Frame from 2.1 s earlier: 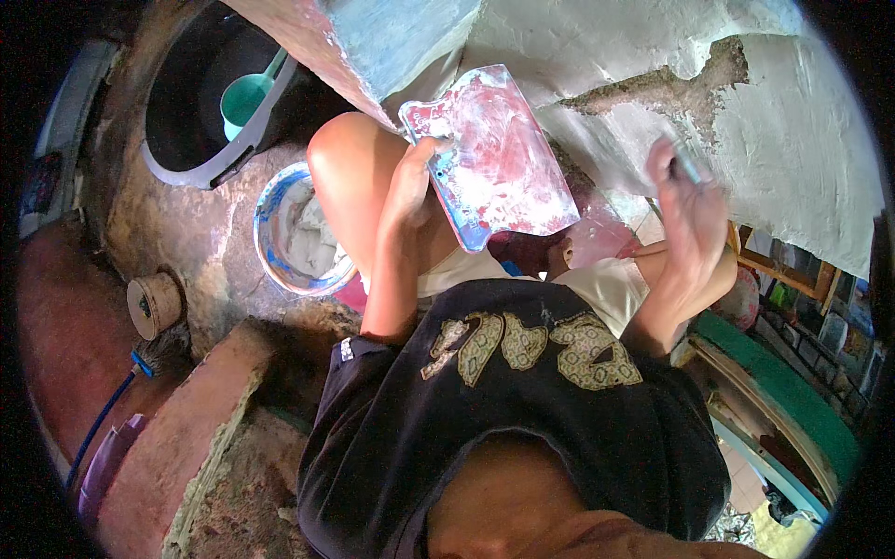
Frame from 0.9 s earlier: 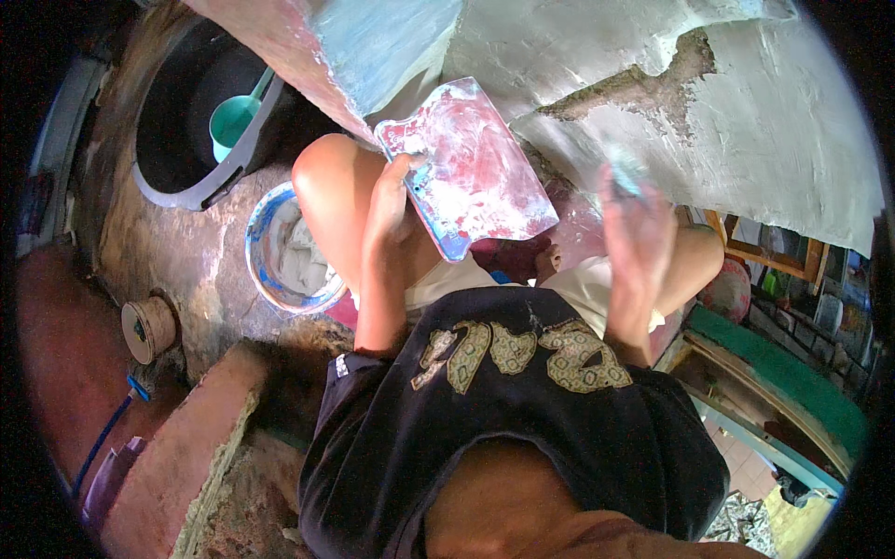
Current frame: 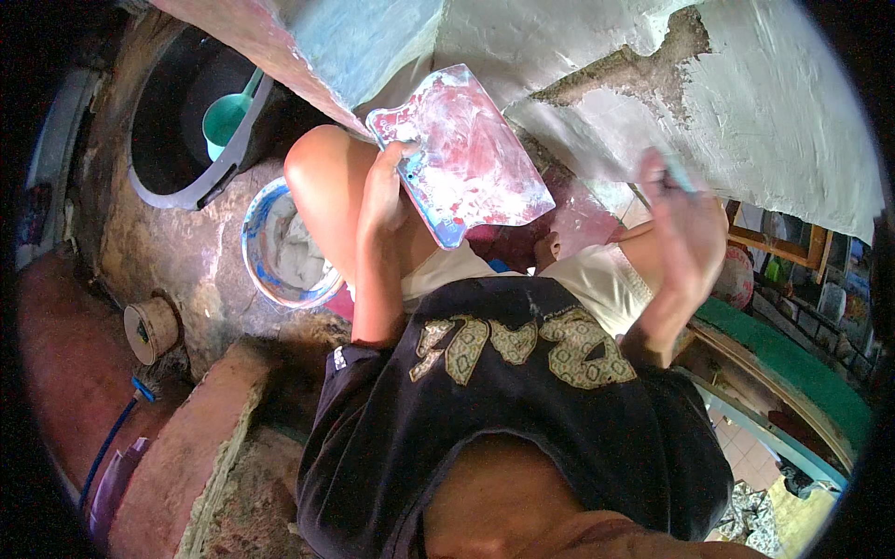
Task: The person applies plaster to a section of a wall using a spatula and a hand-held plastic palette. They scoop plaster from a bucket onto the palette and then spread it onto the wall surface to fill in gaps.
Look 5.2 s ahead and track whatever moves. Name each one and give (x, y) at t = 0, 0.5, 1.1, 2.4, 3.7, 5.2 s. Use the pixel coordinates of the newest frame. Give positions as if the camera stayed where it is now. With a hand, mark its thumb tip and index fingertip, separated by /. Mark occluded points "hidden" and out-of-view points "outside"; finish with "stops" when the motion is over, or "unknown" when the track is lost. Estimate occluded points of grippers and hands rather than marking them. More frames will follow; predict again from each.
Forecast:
wide pink plastic palette with blue grip: (461, 157) (466, 156) (463, 158) (480, 208) (472, 200) (495, 189)
small rectangular metal spatula: (673, 173) (609, 122) (714, 143) (624, 196) (582, 236) (663, 160)
left hand: (410, 146)/(429, 142) (413, 145)/(433, 140) (415, 147)/(433, 139) (443, 156)/(466, 157) (452, 152)/(461, 156) (445, 150)/(464, 146)
right hand: (688, 166)/(665, 146) (625, 116)/(611, 107) (746, 146)/(725, 110) (648, 181)/(629, 161) (598, 218)/(584, 184) (680, 186)/(666, 182)

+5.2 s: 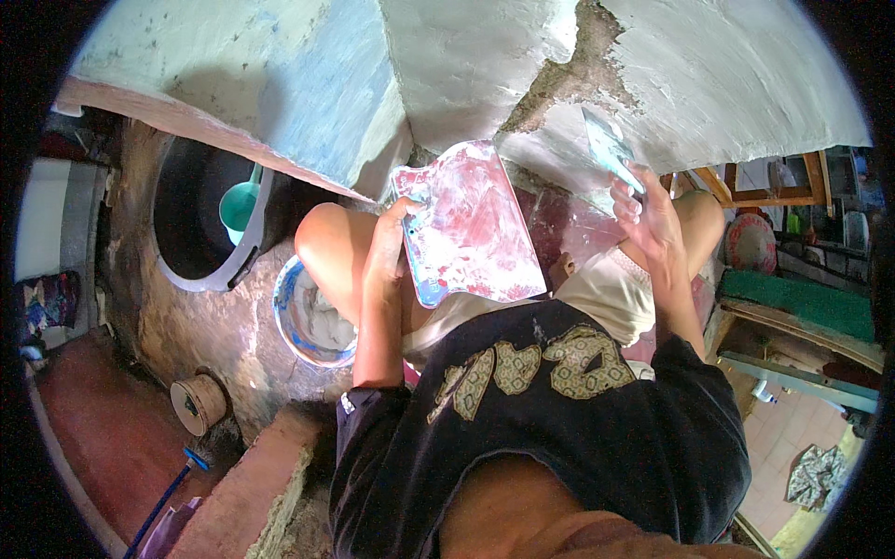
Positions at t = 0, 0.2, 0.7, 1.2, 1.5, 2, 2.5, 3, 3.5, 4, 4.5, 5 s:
wide pink plastic palette with blue grip: (470, 228) (471, 227) (469, 227) (468, 226) (471, 223) (471, 243) (437, 222) (454, 250) (445, 256) (448, 235) stops
small rectangular metal spatula: (611, 150) (590, 188) (585, 161) (636, 130) (581, 197) (537, 203) (572, 216) (573, 183) (521, 231) (554, 209) (580, 163) (621, 136)
left hand: (416, 205)/(435, 197) (419, 205)/(435, 201) (420, 205)/(435, 204) (419, 203)/(437, 200) (422, 207)/(441, 196) (419, 208)/(435, 206) (377, 212)/(403, 189) (412, 215)/(438, 211) (418, 210)/(437, 215) (403, 211)/(425, 205) stops
right hand: (635, 168)/(622, 170) (612, 193)/(603, 194) (600, 163)/(589, 163) (660, 134)/(632, 133) (611, 207)/(605, 189) (577, 227)/(558, 216) (594, 225)/(597, 214) (585, 162)/(584, 145) (522, 210)/(511, 187) (572, 213)/(556, 207) (594, 160)/(583, 153) (635, 127)/(610, 117)

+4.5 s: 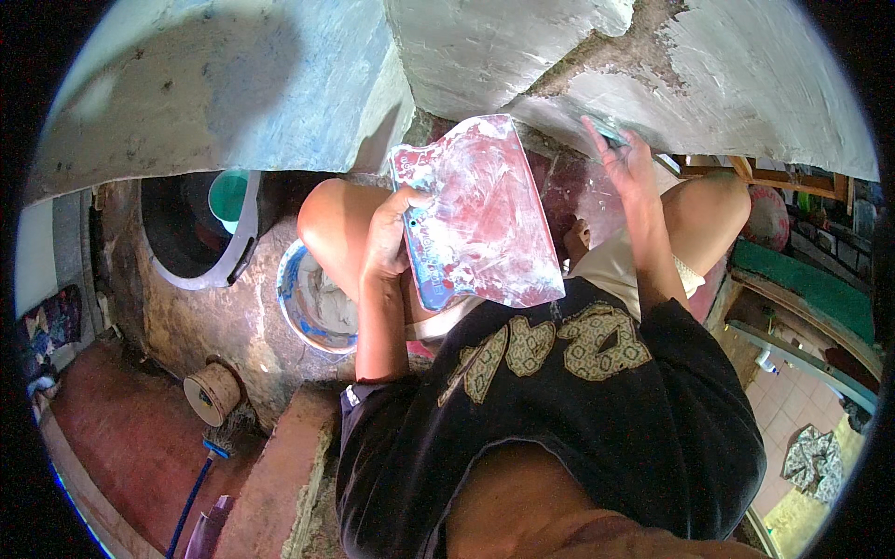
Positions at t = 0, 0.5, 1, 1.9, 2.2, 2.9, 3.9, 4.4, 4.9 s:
small rectangular metal spatula: (606, 131) (654, 110) (596, 113) (602, 96) (656, 115) (612, 108) (572, 138) (581, 155) (633, 141)
right hand: (621, 130)/(608, 120) (671, 103)/(643, 88) (602, 105)/(584, 98) (608, 91)/(589, 81) (664, 117)/(632, 94) (635, 116)/(610, 95) (583, 126)/(566, 121) (593, 148)/(582, 136) (645, 139)/(617, 121)

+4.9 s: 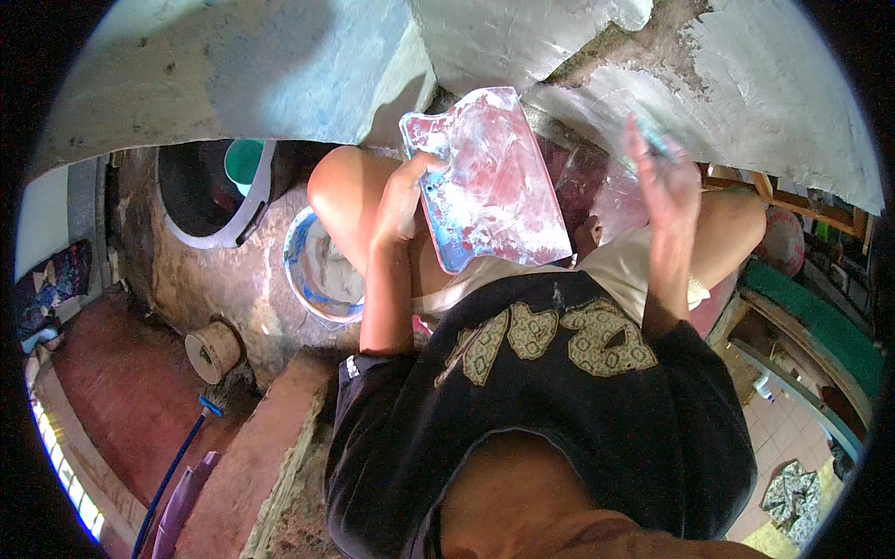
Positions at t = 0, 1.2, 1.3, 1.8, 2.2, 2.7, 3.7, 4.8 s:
wide pink plastic palette with blue grip: (487, 182) (485, 180) (485, 182) (494, 189) (488, 212) (507, 207) (496, 215) (462, 246)
small rectangular metal spatula: (654, 140) (616, 96) (648, 99) (624, 162) (595, 186) (670, 116) (641, 82) (565, 208)
left hand: (436, 160)/(453, 159) (439, 159)/(458, 155) (439, 160)/(457, 157) (445, 162)/(465, 156) (424, 178)/(453, 167) (453, 192)/(481, 172) (431, 195)/(455, 177) (442, 189)/(453, 191)
right hand: (666, 139)/(639, 118) (623, 95)/(602, 85) (659, 98)/(628, 81) (633, 198)/(623, 172) (621, 205)/(600, 202) (646, 173)/(674, 126) (649, 123)/(654, 90) (553, 184)/(532, 162)

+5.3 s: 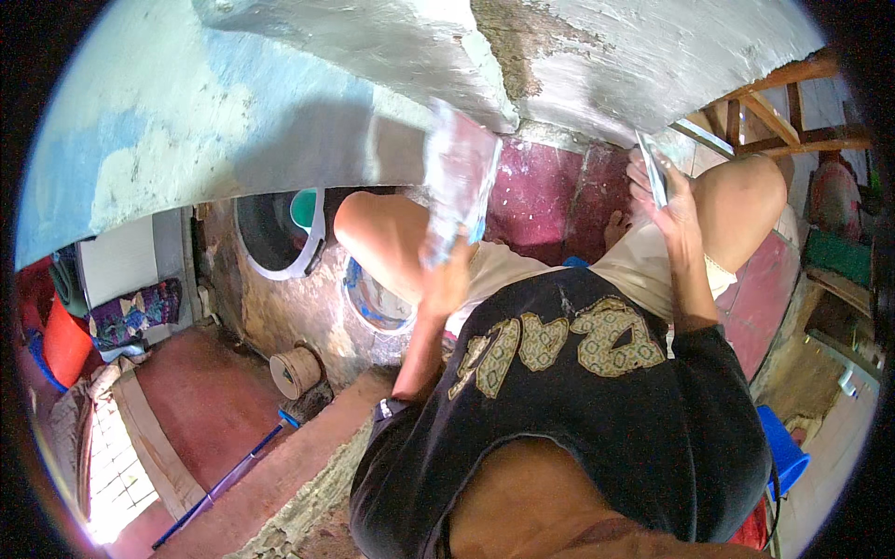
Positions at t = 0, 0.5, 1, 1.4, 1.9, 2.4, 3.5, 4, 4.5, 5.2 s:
wide pink plastic palette with blue grip: (459, 179) (530, 204) (527, 194) (516, 178) (526, 176) (600, 123) (560, 155) (570, 160) (568, 175) (579, 169)
small rectangular metal spatula: (652, 170) (479, 142) (460, 158) (448, 148) (465, 142) (350, 314) (412, 321) stops
left hand: (463, 236)/(460, 218) (490, 223)/(491, 187) (485, 217)/(489, 191) (475, 201)/(485, 180) (497, 202)/(500, 184) (362, 331)/(355, 321) (415, 331)/(407, 328) (411, 330)/(411, 327) (406, 339)/(410, 330) (409, 329)/(409, 323)
right hand: (657, 157)/(643, 148) (536, 170)/(532, 157) (552, 159)/(526, 158) (595, 199)/(549, 201) (614, 221)/(560, 207) (641, 172)/(621, 157) (615, 172)/(594, 166) (626, 181)/(605, 173) (611, 193)/(600, 187) (617, 186)/(605, 181)

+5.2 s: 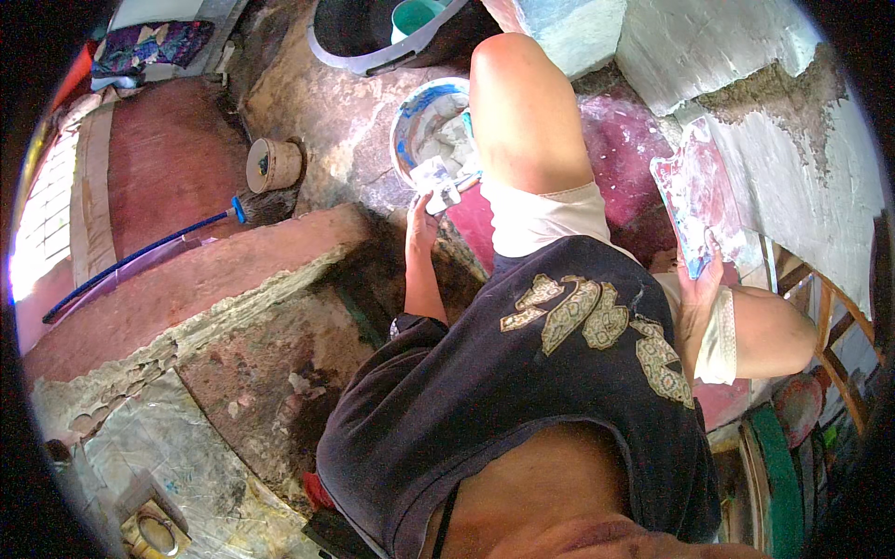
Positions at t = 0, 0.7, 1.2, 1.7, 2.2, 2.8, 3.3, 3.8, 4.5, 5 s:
wide pink plastic palette with blue grip: (696, 198) (688, 196) (685, 182) (683, 192) (689, 193) (710, 188) (737, 190) (773, 194) (825, 209) (691, 193)
left hand: (429, 192)/(431, 186) (385, 206)/(394, 200) (666, 155)/(672, 161) (678, 165)/(681, 167) (683, 163)/(688, 167) (707, 158)/(712, 161) (734, 156)/(741, 163) (770, 151)/(777, 162) (831, 149)/(835, 170) (678, 178)/(687, 180)
right hand: (713, 240)/(705, 226) (703, 242)/(696, 233) (693, 197)/(684, 190) (697, 195)/(692, 193) (705, 195)/(700, 192) (725, 199)/(720, 195) (751, 214)/(746, 211) (786, 225)/(779, 206) (840, 258)/(831, 223) (701, 230)/(697, 222)

